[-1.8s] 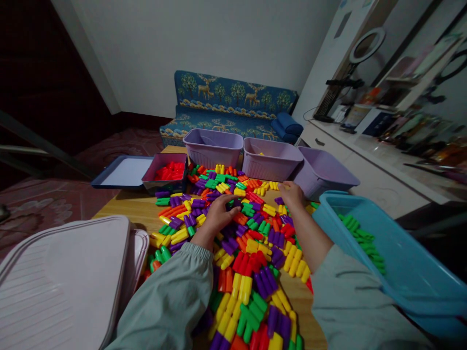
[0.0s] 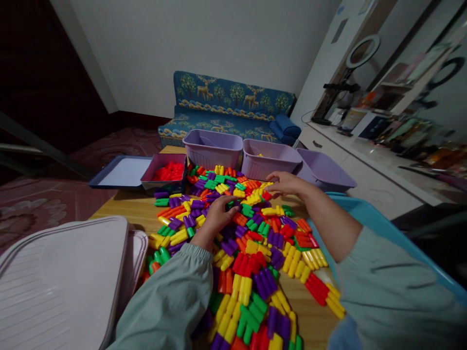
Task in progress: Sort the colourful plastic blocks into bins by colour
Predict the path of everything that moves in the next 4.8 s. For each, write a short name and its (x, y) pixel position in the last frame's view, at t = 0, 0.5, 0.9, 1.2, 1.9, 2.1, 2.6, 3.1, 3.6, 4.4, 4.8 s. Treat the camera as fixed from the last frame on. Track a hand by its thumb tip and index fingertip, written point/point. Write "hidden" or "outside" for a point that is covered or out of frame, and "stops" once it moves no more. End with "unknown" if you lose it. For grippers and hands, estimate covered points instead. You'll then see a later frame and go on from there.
right hand: (267, 190)/(268, 183) (267, 182)/(269, 181) (279, 218)/(278, 208) (291, 230)/(297, 217) (273, 192)/(268, 191) (271, 202)/(271, 192) (300, 271)/(308, 249) (286, 205)/(279, 202) (335, 288)/(306, 263) (259, 196)/(260, 203) (244, 210)/(243, 203)

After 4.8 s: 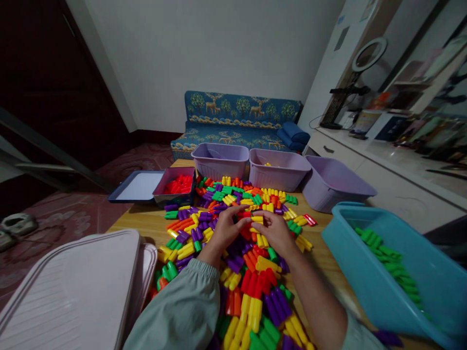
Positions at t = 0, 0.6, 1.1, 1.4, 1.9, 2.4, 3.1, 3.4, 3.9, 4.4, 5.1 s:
bunch of yellow blocks: (257, 221) (284, 209) (269, 211) (268, 215) (267, 217) (273, 212) (274, 216) (271, 214) (278, 163) hidden hidden
left hand: (251, 219)/(250, 207) (237, 207)/(237, 203) (264, 242)/(264, 220) (256, 238)/(262, 229) (240, 216)/(242, 205) (244, 221)/(254, 212) (261, 227)/(259, 213) (247, 212)/(244, 204) (244, 213)/(241, 207) (244, 214)/(243, 206) (236, 209)/(238, 200)
right hand: (252, 223)/(251, 215) (281, 206)/(283, 204) (266, 214)/(266, 201) (265, 220)/(265, 209) (266, 222)/(264, 209) (267, 211)/(267, 206) (273, 204)/(271, 202) (274, 203)/(274, 204) (289, 150)/(279, 151) (271, 156)/(271, 156) (256, 226)/(248, 218)

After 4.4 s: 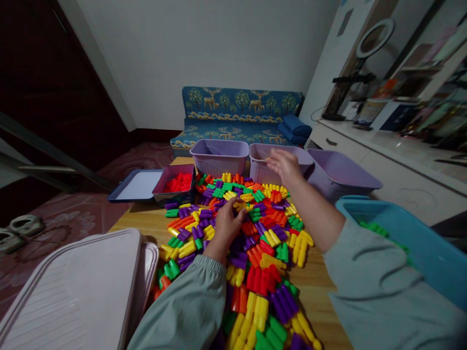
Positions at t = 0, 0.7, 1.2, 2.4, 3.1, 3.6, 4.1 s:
bunch of green blocks: hidden (256, 213) hidden (271, 219) (375, 204) hidden hidden
left hand: (245, 210)/(244, 203) (237, 205)/(239, 197) (237, 205)/(236, 195) (240, 204)/(241, 194) (240, 209)/(244, 203) stops
right hand: (272, 150)/(271, 150) (258, 222)/(249, 214) (256, 194)/(260, 197) (268, 203)/(267, 208) (415, 210)/(399, 206) (410, 206)/(398, 194) (279, 218)/(276, 214)

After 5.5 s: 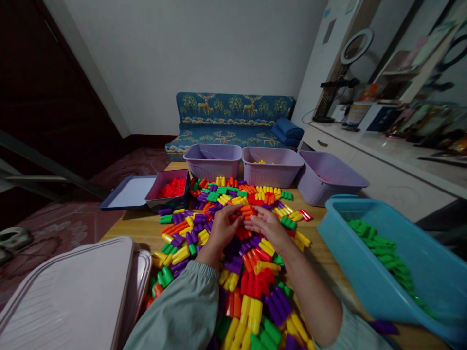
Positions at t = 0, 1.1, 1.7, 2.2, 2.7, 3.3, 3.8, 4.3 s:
bunch of orange blocks: (247, 212) (241, 221) (266, 209) (262, 212) (249, 213) (256, 212) (310, 177) (323, 176)
left hand: (241, 217)/(245, 207) (214, 196)/(242, 195) (231, 236)/(254, 234) (244, 221)/(246, 220) (240, 210)/(238, 210) (238, 210)/(239, 206) (238, 217)/(240, 211) (238, 218)/(240, 212)
right hand: (248, 215)/(247, 209) (238, 227)/(237, 215) (260, 212)/(264, 208) (256, 214)/(258, 211) (247, 215)/(249, 211) (253, 209)/(254, 209) (314, 169)/(313, 170) (337, 144)/(321, 139)

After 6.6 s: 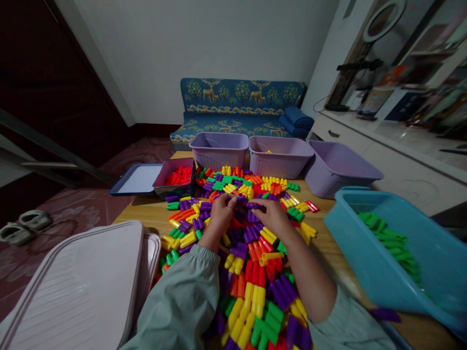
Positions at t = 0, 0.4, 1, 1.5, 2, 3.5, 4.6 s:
bunch of purple blocks: (247, 204) (244, 201) (244, 201) (237, 201) (229, 200) hidden hidden
left hand: (237, 198)/(237, 202) (230, 186)/(241, 196) (239, 189)/(250, 196) (239, 193)/(239, 191) (227, 192)/(227, 187) (229, 127)/(229, 129) (251, 221)/(256, 207)
right hand: (254, 210)/(248, 201) (252, 197)/(251, 189) (251, 194)/(253, 190) (253, 198)/(246, 194) (251, 211)/(247, 204) (251, 212)/(247, 207) (257, 214)/(246, 193)

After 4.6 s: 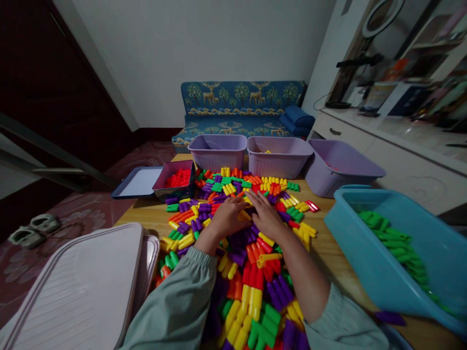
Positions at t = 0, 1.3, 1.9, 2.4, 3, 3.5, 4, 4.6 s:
bunch of yellow blocks: (247, 199) (264, 199) (260, 202) (250, 205) (252, 206) (277, 143) hidden hidden
left hand: (249, 222)/(254, 208) (224, 220)/(227, 218) (236, 209)/(231, 209) (243, 197)/(237, 198) (235, 195)/(230, 186) (231, 194)/(229, 185) (232, 195)/(230, 187) (232, 195)/(231, 189)
right hand: (256, 215)/(244, 194) (262, 193)/(261, 195) (258, 196)/(257, 198) (251, 199)/(250, 196) (251, 199)/(253, 200) (278, 136)/(280, 139) unknown

